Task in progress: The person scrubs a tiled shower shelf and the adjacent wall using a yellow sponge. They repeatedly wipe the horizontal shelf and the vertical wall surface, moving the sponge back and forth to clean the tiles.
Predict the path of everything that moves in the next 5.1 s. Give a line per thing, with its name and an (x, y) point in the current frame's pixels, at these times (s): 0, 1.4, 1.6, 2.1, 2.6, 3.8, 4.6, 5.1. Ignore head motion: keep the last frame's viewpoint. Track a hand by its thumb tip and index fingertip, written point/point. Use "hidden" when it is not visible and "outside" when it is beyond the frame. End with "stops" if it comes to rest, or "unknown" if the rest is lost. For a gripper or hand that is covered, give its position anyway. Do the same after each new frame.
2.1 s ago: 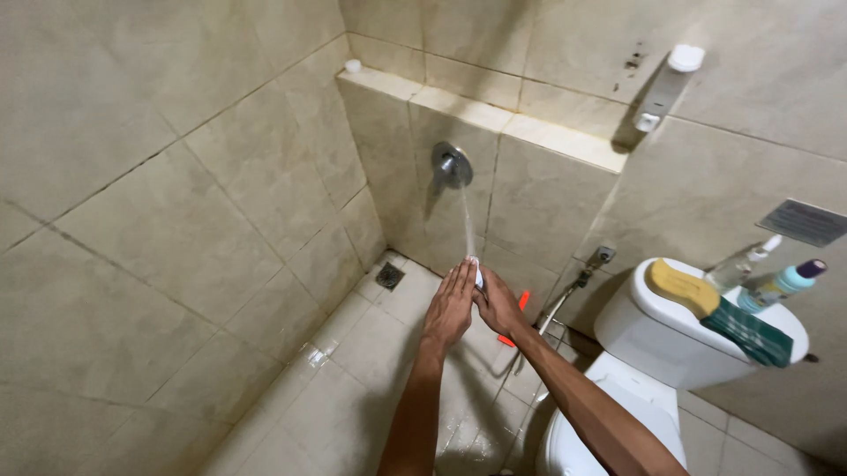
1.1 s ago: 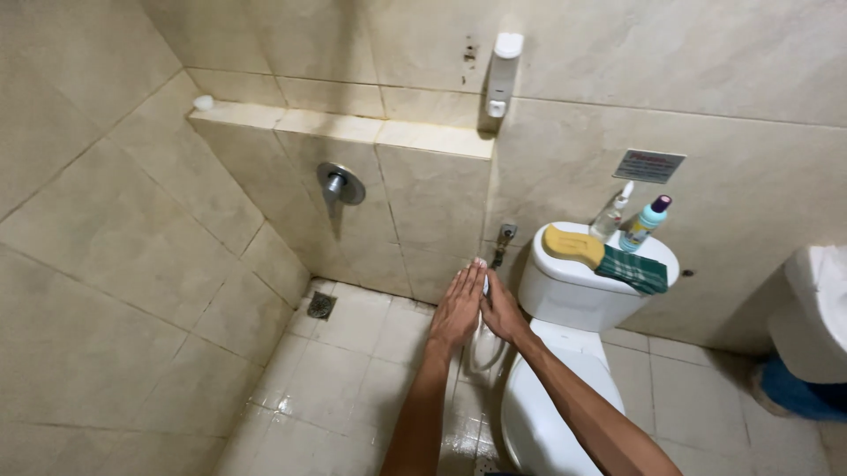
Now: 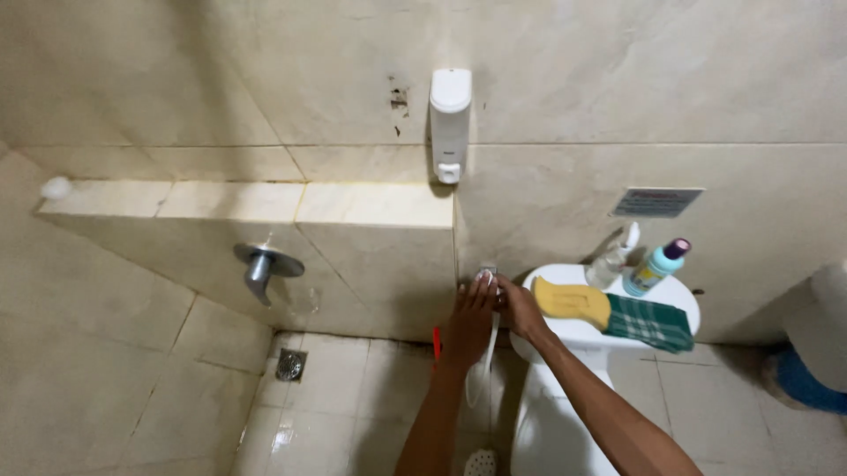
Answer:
yellow sponge: (570, 303) (570, 303) (570, 303) (589, 290) (572, 297) (533, 253) (401, 211) (413, 204)
left hand: (487, 313)/(492, 280) (506, 286)/(502, 258) (508, 290)/(509, 258) (543, 304)/(550, 266) (580, 319)/(577, 277) (518, 279)/(528, 237) (377, 233)/(388, 191) (400, 221)/(399, 183)
right hand: (499, 283)/(486, 277) (508, 272)/(508, 253) (511, 277)/(512, 252) (560, 287)/(564, 257) (579, 314)/(588, 275) (546, 290)/(553, 236) (392, 231)/(396, 187) (399, 221)/(410, 185)

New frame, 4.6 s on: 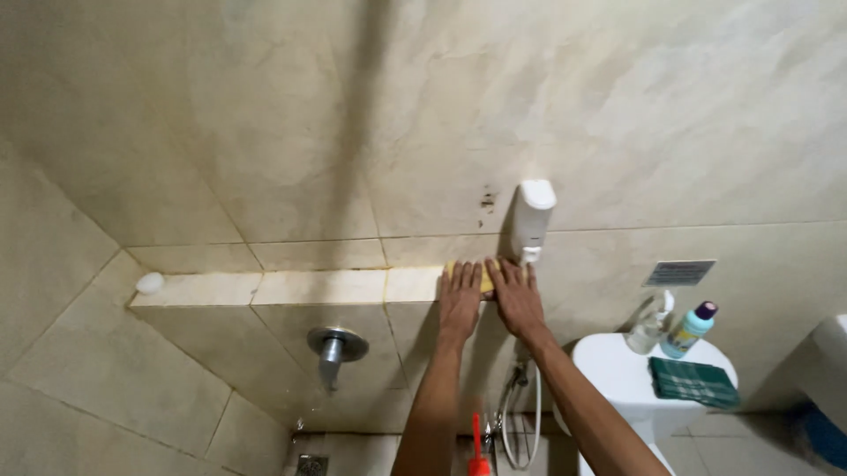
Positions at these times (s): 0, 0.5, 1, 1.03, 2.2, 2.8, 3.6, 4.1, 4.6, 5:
yellow sponge: (483, 278) (487, 272) (489, 266) (488, 266) (370, 273) (494, 264) (433, 267) (356, 271) (396, 268) (487, 263)
left hand: (468, 296)/(476, 262) (483, 286)/(479, 256) (487, 278)/(481, 251) (485, 277)/(481, 250) (363, 297)/(362, 261) (494, 276)/(486, 249) (426, 278)/(424, 254) (357, 284)/(349, 259) (392, 280)/(388, 255) (482, 275)/(479, 246)
right hand: (485, 292)/(489, 258) (487, 285)/(495, 256) (491, 275)/(495, 249) (491, 274)/(495, 248) (375, 284)/(370, 257) (508, 275)/(498, 248) (435, 283)/(435, 250) (352, 280)/(350, 254) (400, 278)/(393, 252) (497, 273)/(488, 246)

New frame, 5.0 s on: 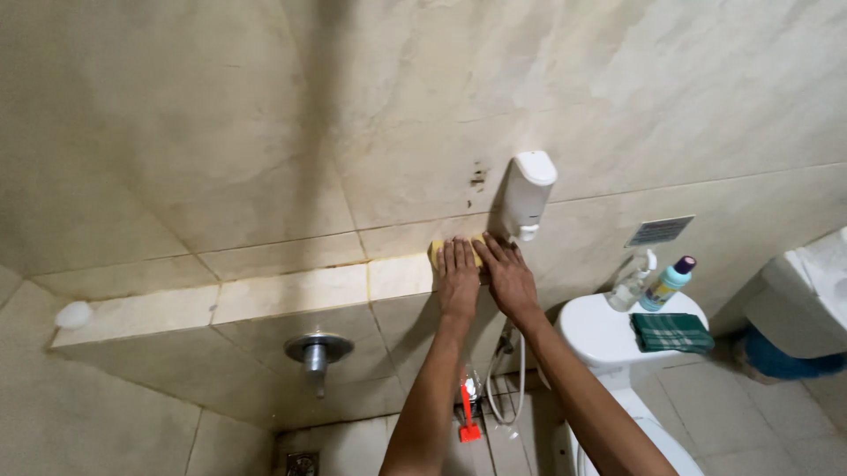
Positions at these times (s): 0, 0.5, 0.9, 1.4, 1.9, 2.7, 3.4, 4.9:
yellow sponge: (472, 255) (498, 253) (471, 258) (373, 273) (353, 275) (493, 258) (482, 255) (423, 269)
left hand: (469, 269)/(464, 239) (494, 267)/(488, 239) (464, 273)/(462, 245) (376, 286)/(366, 259) (360, 288)/(345, 262) (493, 272)/(485, 244) (473, 267)/(472, 241) (418, 284)/(413, 255)
right hand: (489, 269)/(477, 240) (513, 270)/(504, 240) (483, 276)/(476, 240) (379, 288)/(375, 254) (359, 289)/(354, 260) (505, 277)/(500, 247) (495, 276)/(486, 240) (436, 282)/(424, 256)

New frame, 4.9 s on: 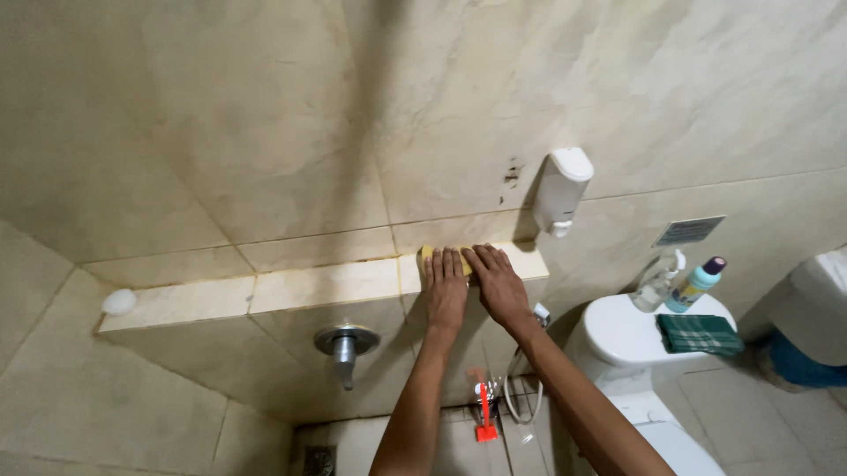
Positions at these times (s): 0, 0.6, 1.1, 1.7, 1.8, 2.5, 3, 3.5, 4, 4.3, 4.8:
yellow sponge: (463, 262) (525, 249) (496, 257) (391, 265) (389, 267) (486, 252) (539, 251) (475, 258) (403, 267) (391, 269) (463, 253)
left hand: (458, 276)/(453, 248) (520, 267)/(516, 236) (488, 273)/(485, 246) (386, 282)/(381, 255) (387, 281)/(380, 256) (484, 263)/(474, 240) (530, 265)/(526, 237) (466, 275)/(465, 247) (399, 282)/(395, 258) (388, 289)/(380, 257) (459, 266)/(451, 242)
right hand: (478, 274)/(466, 248) (543, 265)/(531, 234) (504, 274)/(503, 241) (398, 282)/(393, 250) (399, 281)/(392, 251) (502, 263)/(491, 234) (552, 263)/(545, 236) (485, 275)/(481, 241) (410, 286)/(406, 251) (400, 284)/(393, 252) (476, 267)/(468, 239)

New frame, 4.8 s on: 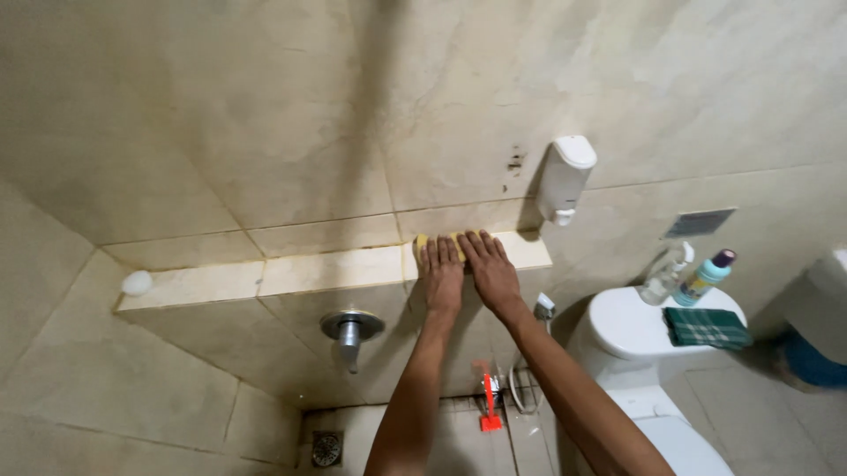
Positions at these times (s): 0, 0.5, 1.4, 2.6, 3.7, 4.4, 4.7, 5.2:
yellow sponge: (458, 249) (541, 239) (440, 248) (512, 241) (360, 260) (295, 273) (328, 263) (393, 243)
left hand: (454, 261)/(447, 237) (536, 251)/(530, 227) (439, 260)/(430, 235) (508, 260)/(502, 229) (357, 284)/(356, 250) (295, 291)/(289, 260) (322, 289)/(319, 252) (390, 258)/(386, 231)
right hand: (469, 262)/(462, 234) (563, 257)/(550, 225) (442, 260)/(443, 230) (530, 253)/(518, 226) (374, 275)/(360, 246) (308, 285)/(296, 259) (348, 273)/(329, 248) (404, 258)/(393, 230)

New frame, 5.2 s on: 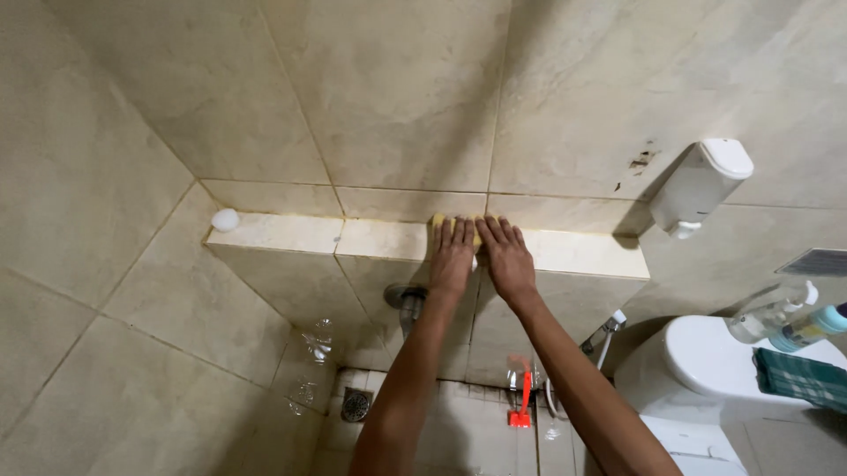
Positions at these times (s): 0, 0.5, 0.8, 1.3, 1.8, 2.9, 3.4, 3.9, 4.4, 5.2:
yellow sponge: (475, 231) (485, 233) (473, 237) (388, 234) (346, 233) (482, 237) (451, 236) (368, 231) (370, 230) (457, 237)
left hand: (467, 246)/(468, 217) (485, 245)/(476, 217) (470, 248)/(467, 220) (385, 247)/(385, 220) (343, 247)/(344, 219) (483, 251)/(476, 220) (449, 252)/(448, 222) (370, 246)/(365, 219) (364, 249)/(363, 216) (456, 249)/(449, 220)
right hand: (485, 249)/(479, 218) (485, 247)/(493, 216) (474, 246)/(482, 220) (388, 250)/(394, 219) (357, 249)/(348, 221) (485, 253)/(487, 224) (450, 249)/(457, 222) (375, 251)/(369, 218) (387, 249)/(373, 216) (462, 251)/(463, 223)

